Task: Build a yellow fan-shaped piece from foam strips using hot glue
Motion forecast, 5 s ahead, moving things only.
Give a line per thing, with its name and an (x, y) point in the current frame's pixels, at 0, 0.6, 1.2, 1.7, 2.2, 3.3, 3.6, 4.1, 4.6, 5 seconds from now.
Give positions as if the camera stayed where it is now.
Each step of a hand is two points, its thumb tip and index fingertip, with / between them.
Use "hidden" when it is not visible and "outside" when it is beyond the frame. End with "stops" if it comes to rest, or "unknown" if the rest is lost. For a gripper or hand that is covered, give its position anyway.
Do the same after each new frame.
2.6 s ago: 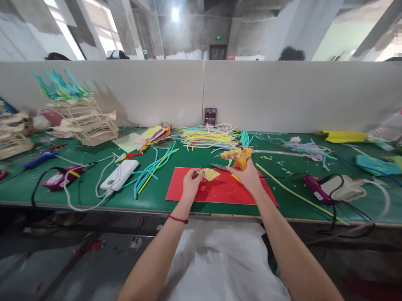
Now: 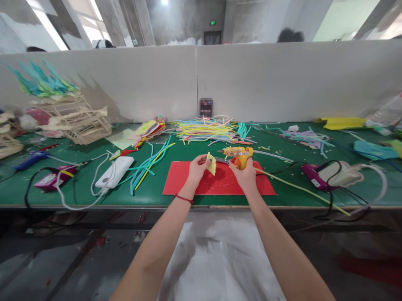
orange hot glue gun: (241, 155) (243, 157) (235, 162) (234, 160) (242, 154) (235, 158) stops
yellow fan-shaped piece: (212, 164) (216, 168) (222, 168) (219, 163) (212, 159) stops
left hand: (212, 159)/(209, 156) (218, 164)/(215, 159) (225, 170)/(223, 166) (221, 167)/(218, 164) (213, 159)/(210, 156) stops

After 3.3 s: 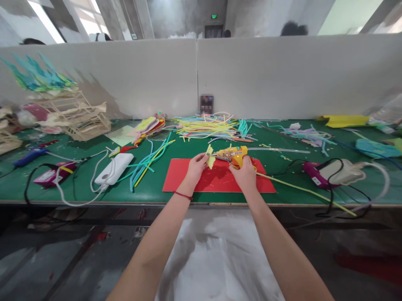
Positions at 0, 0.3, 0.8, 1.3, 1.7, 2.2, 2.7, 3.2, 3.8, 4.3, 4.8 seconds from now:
yellow fan-shaped piece: (210, 157) (211, 157) (211, 157) (211, 157) (212, 157) (212, 157) (212, 157) (218, 162) (219, 164) stops
left hand: (210, 154)/(208, 154) (210, 154)/(208, 154) (210, 154)/(208, 154) (211, 155)/(208, 154) (212, 155)/(209, 154) (212, 156)/(209, 155) (212, 156)/(209, 154) (219, 161)/(217, 159) (220, 162)/(218, 161) stops
right hand: (231, 164)/(237, 161) (232, 165)/(237, 162) (233, 165)/(238, 161) (233, 165)/(238, 161) (235, 164)/(239, 160) (235, 163)/(240, 159) (237, 156)/(243, 156) (224, 163)/(222, 166) stops

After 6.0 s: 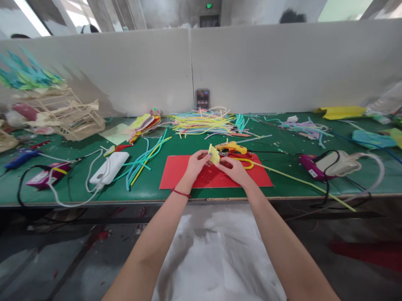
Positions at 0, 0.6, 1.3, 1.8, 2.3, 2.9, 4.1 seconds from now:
yellow fan-shaped piece: (214, 156) (218, 156) (220, 155) (222, 156) (220, 157) (222, 158) (217, 151)
right hand: (216, 165)/(217, 164) (223, 158)/(224, 159) (224, 157)/(226, 159) (225, 156)/(226, 158) (224, 157)/(225, 159) (227, 156)/(226, 159) (241, 138)/(238, 142)

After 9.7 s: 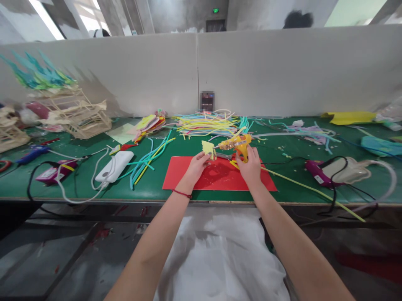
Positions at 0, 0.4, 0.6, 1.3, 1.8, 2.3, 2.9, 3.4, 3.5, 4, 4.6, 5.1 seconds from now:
right hand: (238, 154)/(242, 144) (237, 154)/(242, 144) (237, 154)/(241, 144) (237, 153)/(244, 144) (233, 154)/(242, 151) (220, 157)/(216, 158) (215, 161)/(214, 160) (217, 160)/(217, 161) stops

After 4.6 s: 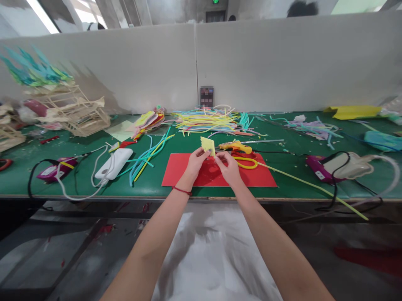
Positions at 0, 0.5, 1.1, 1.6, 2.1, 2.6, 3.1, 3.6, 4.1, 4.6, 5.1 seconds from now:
yellow fan-shaped piece: (208, 145) (208, 146) (219, 154) (219, 155) (218, 155) (218, 163) (216, 158) (211, 154) (217, 155) stops
left hand: (213, 152)/(210, 152) (213, 152)/(211, 153) (222, 161)/(221, 157) (221, 161)/(221, 157) (220, 160)/(220, 156) (219, 160)/(220, 156) (212, 153)/(210, 151) (206, 150)/(204, 148) (212, 153)/(211, 150) (214, 154)/(215, 152) (215, 155)/(215, 153)
right hand: (216, 157)/(215, 158) (215, 156)/(215, 159) (227, 150)/(226, 152) (225, 151)/(226, 152) (224, 151)/(224, 153) (222, 151)/(224, 153) (225, 150)/(223, 154) (214, 157)/(216, 158) (222, 152)/(223, 152) stops

